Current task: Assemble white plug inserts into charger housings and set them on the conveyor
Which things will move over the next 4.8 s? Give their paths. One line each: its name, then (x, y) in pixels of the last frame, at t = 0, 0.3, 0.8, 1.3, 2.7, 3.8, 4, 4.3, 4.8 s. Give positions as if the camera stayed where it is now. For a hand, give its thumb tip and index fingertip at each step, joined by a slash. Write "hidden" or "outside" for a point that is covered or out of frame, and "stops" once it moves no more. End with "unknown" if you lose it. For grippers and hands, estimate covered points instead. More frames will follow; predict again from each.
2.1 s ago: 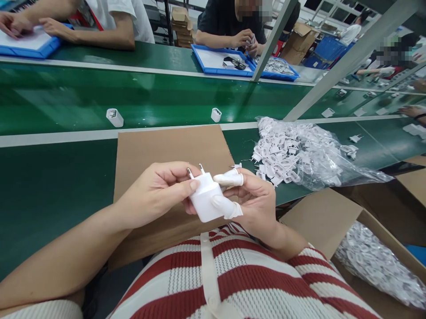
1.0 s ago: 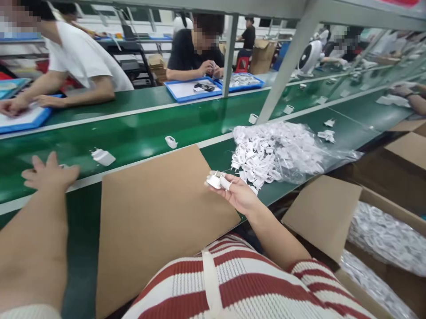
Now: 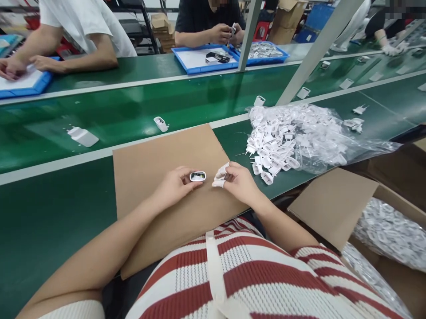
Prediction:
white charger housing: (198, 176) (189, 174) (170, 174) (187, 175) outside stops
white plug insert: (220, 176) (214, 170) (195, 169) (196, 169) (85, 133) stops
white charger housing: (160, 124) (160, 124) (160, 124) (160, 124) (171, 156) (195, 170) stops
white plug insert: hidden hidden hidden hidden (222, 160) (215, 166) (202, 165) (198, 167) (199, 168)
left hand: (203, 182)/(202, 174) (204, 181)/(200, 172) (203, 180)/(200, 171) (201, 180)/(196, 182) (186, 163)/(173, 166) (204, 176)/(201, 171) (206, 175)/(202, 171) (205, 175)/(203, 168) (204, 175)/(203, 173)
right hand: (215, 182)/(217, 179) (215, 172)/(215, 162) (207, 174)/(195, 177) (207, 174)/(195, 171) (224, 163)/(223, 154) (216, 169)/(212, 162) (207, 169)/(202, 161) (204, 171)/(198, 165) (205, 172)/(197, 166)

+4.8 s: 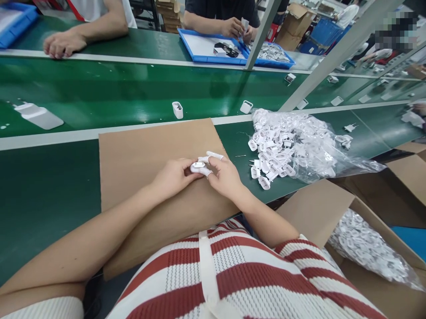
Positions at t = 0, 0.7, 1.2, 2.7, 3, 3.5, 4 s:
white charger housing: (198, 168) (186, 158) (115, 115) (248, 270) (227, 207) (213, 192) (197, 186)
white plug insert: (199, 165) (182, 155) (109, 108) (236, 230) (243, 202) (218, 194) (194, 186)
left hand: (204, 173)/(202, 171) (186, 157)/(174, 156) (128, 121)/(113, 118) (223, 247)/(206, 228) (210, 190)/(213, 185) (202, 183)/(204, 176) (207, 183)/(205, 175)
right hand: (205, 170)/(197, 163) (228, 157)/(226, 146) (259, 153)/(257, 150) unknown

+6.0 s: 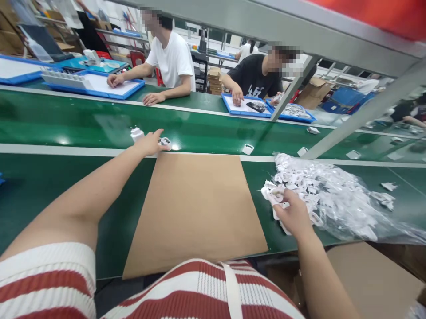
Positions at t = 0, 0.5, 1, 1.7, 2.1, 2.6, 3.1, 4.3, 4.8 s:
white charger housing: hidden hidden hidden hidden (188, 183) (188, 183) (188, 183) (188, 183) (224, 183)
white charger housing: (165, 143) (226, 140) (218, 154) (207, 178) (189, 181) stops
white charger housing: (248, 149) (248, 149) (257, 145) (225, 179) (240, 189) (231, 188) (232, 186) (170, 147) (170, 147)
white plug insert: (278, 197) (276, 204) (283, 206) (290, 206) (270, 198) (233, 184) (232, 183) (168, 143) (168, 143)
white plug insert: hidden (245, 204) (242, 215) stops
white plug insert: hidden hidden hidden hidden hidden hidden hidden (286, 191) (266, 194)
left hand: (170, 145)/(163, 131) (221, 145)/(220, 136) (242, 146)/(240, 139) (212, 180)/(211, 173) (229, 193)/(229, 185) (227, 193)/(227, 172) (227, 190)/(226, 181) (205, 146)/(194, 124) (225, 186)/(219, 181)
right hand: (280, 202)/(281, 197) (250, 212)/(248, 202) (258, 212)/(249, 204) (258, 204)/(264, 185) (260, 202)/(253, 195) (237, 187)/(227, 184) (233, 187)/(226, 185) (270, 188)/(269, 179) (254, 194)/(250, 185)

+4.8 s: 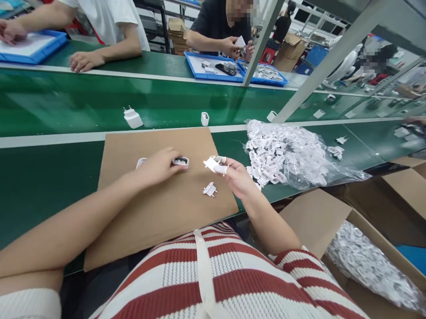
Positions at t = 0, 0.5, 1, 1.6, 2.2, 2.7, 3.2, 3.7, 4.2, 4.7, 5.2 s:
white charger housing: (180, 162) (183, 166) (186, 168) (144, 123) outside stops
white plug insert: (210, 189) (210, 189) (210, 189) (210, 188) (218, 181) (209, 182) (184, 165) (177, 163) (178, 162) (162, 135) (110, 114)
white plug insert: (212, 164) (183, 162) (186, 163) (140, 117) outside stops
white charger housing: (205, 118) (205, 118) (205, 118) (205, 118) (173, 122) (188, 166) (177, 168) (172, 168) (175, 165) (164, 141) (116, 121)
left hand: (187, 165)/(183, 161) (196, 171)/(194, 164) (194, 172)/(188, 171) (154, 126)/(140, 121) (168, 123)/(164, 118) (194, 173)/(190, 170) (194, 173)/(193, 166) (191, 173)/(189, 173) (191, 173)/(187, 175) (180, 150)/(171, 151) (142, 115)/(123, 106)
right hand: (214, 167)/(211, 159) (200, 168)/(189, 162) (201, 171)/(191, 164) (221, 193)/(215, 188) (223, 180)/(217, 176) (217, 188)/(204, 179) (201, 166)/(188, 157) (197, 167)/(183, 164) (195, 168)/(184, 168) (228, 166)/(218, 160) (253, 172)/(244, 162)

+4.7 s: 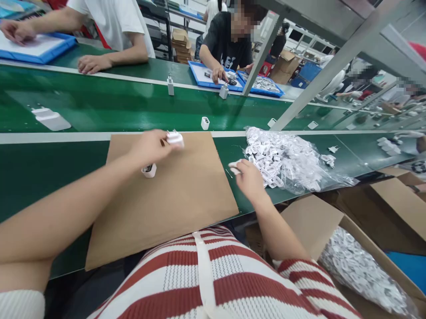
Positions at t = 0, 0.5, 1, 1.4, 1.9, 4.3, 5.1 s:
white charger housing: (149, 170) (149, 170) (159, 174) (185, 177) (185, 177) (140, 111) (140, 111)
white plug insert: (173, 136) (128, 114) (128, 114) (128, 114) (128, 114) hidden hidden
white charger housing: (176, 141) (133, 121) (133, 121) (133, 121) (133, 121) hidden hidden
white plug insert: hidden (248, 170) (217, 166) (201, 170) (190, 174) (121, 110) (121, 110)
white charger housing: (205, 123) (205, 123) (205, 123) (205, 123) (205, 123) (160, 135) (191, 168)
white plug insert: hidden hidden hidden hidden hidden (210, 173) (198, 169)
left hand: (184, 151)/(174, 152) (149, 117)/(130, 108) (170, 175)/(169, 173) (196, 184)/(188, 176) (191, 182)/(190, 175) (167, 140)/(161, 135) (199, 177)/(196, 176)
right hand: (229, 168)/(219, 163) (252, 175)/(244, 165) (217, 166)/(219, 160) (198, 173)/(201, 166) (196, 176)/(187, 173) (216, 176)/(217, 163) (207, 174)/(193, 169)

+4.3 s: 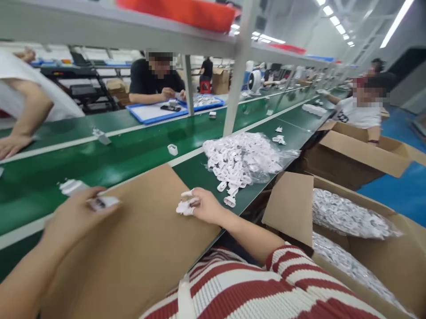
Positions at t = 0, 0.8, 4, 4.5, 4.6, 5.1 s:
white charger housing: (103, 204) (131, 233) outside stops
white plug insert: (184, 207) (166, 212) outside stops
white charger housing: (172, 150) (172, 150) (151, 229) (150, 216) stops
left hand: (119, 201)/(111, 198) (167, 223)/(165, 222) (163, 232)/(163, 223) (161, 219)/(160, 211) stops
right hand: (184, 212)/(181, 199) (174, 215)/(158, 218) unknown

